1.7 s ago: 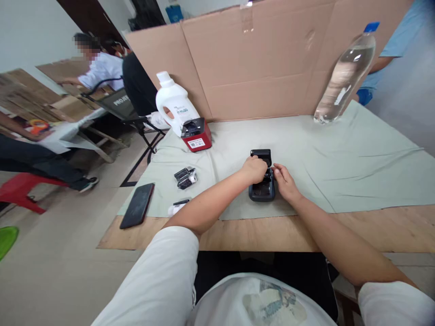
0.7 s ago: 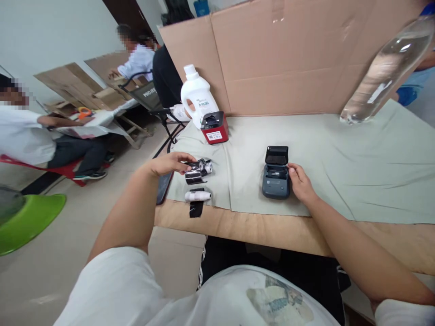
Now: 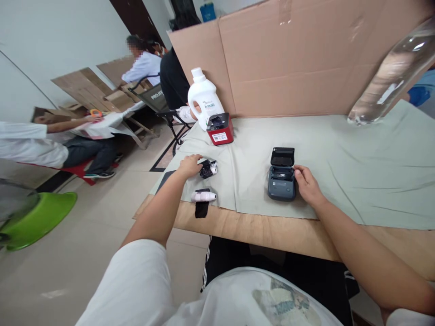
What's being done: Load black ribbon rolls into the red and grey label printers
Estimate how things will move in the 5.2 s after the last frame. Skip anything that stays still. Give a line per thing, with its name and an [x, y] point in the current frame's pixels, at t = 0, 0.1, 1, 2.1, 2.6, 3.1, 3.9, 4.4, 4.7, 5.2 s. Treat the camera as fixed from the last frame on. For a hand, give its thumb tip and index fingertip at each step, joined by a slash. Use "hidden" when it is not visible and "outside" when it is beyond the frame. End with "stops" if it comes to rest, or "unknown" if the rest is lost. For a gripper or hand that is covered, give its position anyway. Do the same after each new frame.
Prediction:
black ribbon roll: [202, 162] [201, 163] [191, 167] stops
black ribbon roll with white core: [203, 197] [203, 197] [208, 197] [288, 172] [289, 170] [288, 171] [287, 172] [283, 176] stops
left hand: [200, 166]/[203, 160] [203, 167]/[207, 160] [205, 201]/[215, 192] [288, 183]/[287, 169] [289, 178]/[289, 170] [287, 176]/[286, 169] [285, 169]/[288, 166] [270, 173]/[278, 171] [273, 173]/[280, 175] [273, 147]/[274, 142]
right hand: [296, 170]/[293, 167] [296, 170]/[292, 167] [293, 172]/[290, 168] [291, 178]/[291, 165] [297, 177]/[293, 168] [296, 179]/[293, 166] [295, 177]/[290, 168] [295, 177]/[289, 175] [298, 176]/[291, 170] [303, 170]/[297, 168]

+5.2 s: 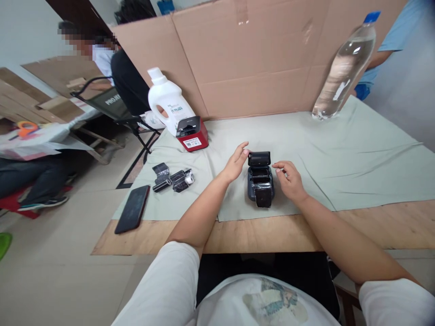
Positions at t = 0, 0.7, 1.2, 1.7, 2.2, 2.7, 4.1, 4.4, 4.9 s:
grey label printer: [260, 181] [261, 183] [259, 185] [254, 177] [296, 139] [333, 125] stops
red label printer: [192, 134] [192, 134] [192, 134] [192, 134] [192, 134] [192, 134] [252, 155] [251, 161] [248, 163]
left hand: [247, 149]/[248, 143] [255, 177]/[252, 166] [257, 184]/[251, 167] [248, 172]/[244, 163] [255, 179]/[253, 175] [256, 182]/[259, 181] [263, 163]/[245, 140] [261, 173]/[242, 151] [221, 154]/[234, 150]
right hand: [278, 169]/[272, 168] [267, 175]/[267, 164] [263, 183]/[266, 165] [266, 174]/[265, 165] [303, 143]/[303, 140] [344, 135]/[345, 132] [329, 154]/[327, 152] [327, 154]/[327, 152] [267, 166]/[265, 159]

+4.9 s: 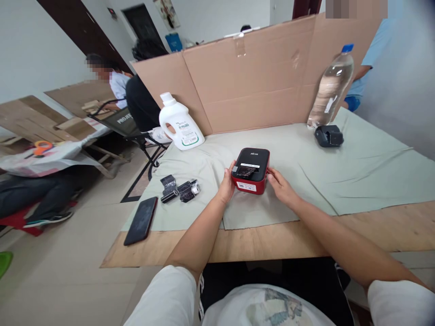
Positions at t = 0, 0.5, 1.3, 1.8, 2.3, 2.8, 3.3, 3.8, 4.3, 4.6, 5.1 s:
red label printer: [251, 171] [259, 174] [258, 174] [259, 175] [259, 175] [259, 176] [260, 174] [261, 173] [260, 174] [259, 174] [257, 169]
black ribbon roll: [169, 192] [169, 192] [169, 192] [169, 192] [169, 192] [169, 192] [169, 192] [169, 192] [161, 191] [232, 211] [261, 174]
black ribbon roll: hidden hidden hidden [257, 174] [257, 174] [257, 173] [223, 171] [196, 180] stops
left hand: [226, 164]/[237, 160] [241, 176]/[243, 166] [247, 178]/[241, 154] [244, 175]/[241, 163] [240, 165]/[241, 160] [259, 174]/[260, 169] [219, 164]/[220, 159] [185, 178]/[186, 173] [168, 194]/[167, 185] [228, 213]/[236, 199] [258, 170]/[262, 163]
right hand: [269, 174]/[266, 168] [275, 182]/[274, 167] [263, 193]/[263, 181] [271, 187]/[273, 169] [278, 181]/[274, 169] [280, 178]/[275, 170] [280, 177]/[274, 172] [280, 177]/[275, 173] [281, 176]/[277, 170] [266, 192]/[273, 174] [269, 191]/[264, 187]

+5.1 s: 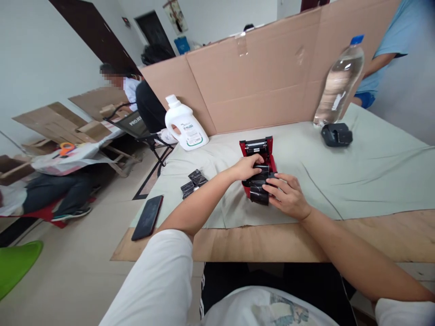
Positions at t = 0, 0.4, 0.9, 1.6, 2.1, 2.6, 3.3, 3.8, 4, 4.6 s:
red label printer: [258, 169] [258, 169] [258, 174] [259, 174] [261, 175] [257, 171] [205, 145] stops
black ribbon roll: [261, 175] [259, 182] [258, 185] hidden hidden hidden hidden hidden hidden hidden
left hand: [259, 171]/[263, 164] [261, 165]/[261, 165] [240, 157]/[243, 146] [248, 185]/[250, 172] [242, 182]/[243, 168] [232, 169]/[243, 166] [186, 142]/[194, 143] [248, 174]/[249, 170] [261, 195]/[262, 186] [260, 194]/[262, 185]
right hand: [270, 192]/[264, 188] [270, 192]/[263, 187] [272, 190]/[264, 183] [264, 191]/[269, 169] [265, 195]/[275, 165] [265, 195]/[271, 170] [266, 194]/[266, 174] [265, 193]/[269, 178] [268, 203]/[270, 186] [323, 138]/[343, 128]

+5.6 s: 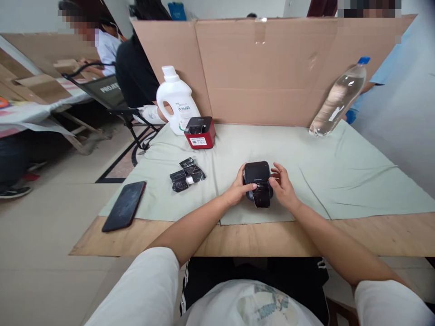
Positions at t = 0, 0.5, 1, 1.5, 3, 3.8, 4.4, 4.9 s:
grey label printer: [258, 179] [264, 185] stops
black ribbon roll with white core: hidden hidden hidden [266, 183] [268, 177] [177, 200] stops
black ribbon roll: [192, 169] [192, 169] [192, 169] [192, 169] [192, 169] [192, 169] [201, 167] [267, 193]
black and white ribbon roll: [181, 181] [181, 181] [181, 181] [181, 181] [181, 181] [186, 179] [204, 175] [204, 175]
left hand: [258, 185]/[248, 163] [251, 183]/[253, 166] [253, 182]/[252, 166] [254, 182]/[253, 168] [261, 181]/[263, 173] [180, 181]/[175, 181] [195, 169]/[194, 162] [262, 192]/[264, 183]
right hand: [268, 180]/[271, 165] [268, 183]/[271, 169] [271, 184]/[268, 169] [275, 177]/[269, 168] [274, 175]/[269, 171] stops

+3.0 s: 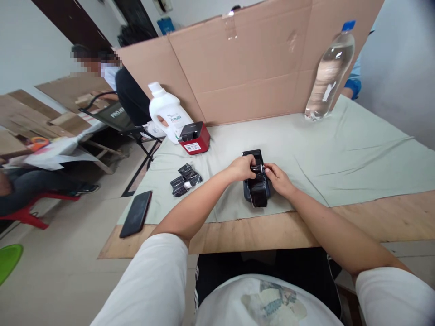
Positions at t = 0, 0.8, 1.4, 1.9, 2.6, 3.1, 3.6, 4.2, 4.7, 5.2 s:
black ribbon roll with white core: [257, 171] [175, 204] stops
black ribbon roll: [190, 175] [190, 175] [197, 171] [253, 188] [255, 182] [255, 182] hidden hidden hidden hidden
black and white ribbon roll: [180, 186] [178, 184] [187, 179] stops
left hand: [252, 176]/[254, 168] [177, 187]/[173, 187] [192, 173]/[190, 167] [249, 187]/[251, 178] [249, 170]/[249, 170] [232, 162]/[238, 158] [247, 168]/[249, 167] [251, 173]/[254, 167] [253, 173]/[255, 167] [255, 178]/[257, 166]
right hand: [264, 169]/[262, 165] [264, 170]/[262, 167] [263, 170]/[262, 168] [264, 170]/[262, 168] [266, 169]/[263, 168] [267, 167]/[265, 166] [259, 183]/[253, 179] [257, 199]/[253, 184] [260, 187]/[256, 186] [261, 177]/[260, 166]

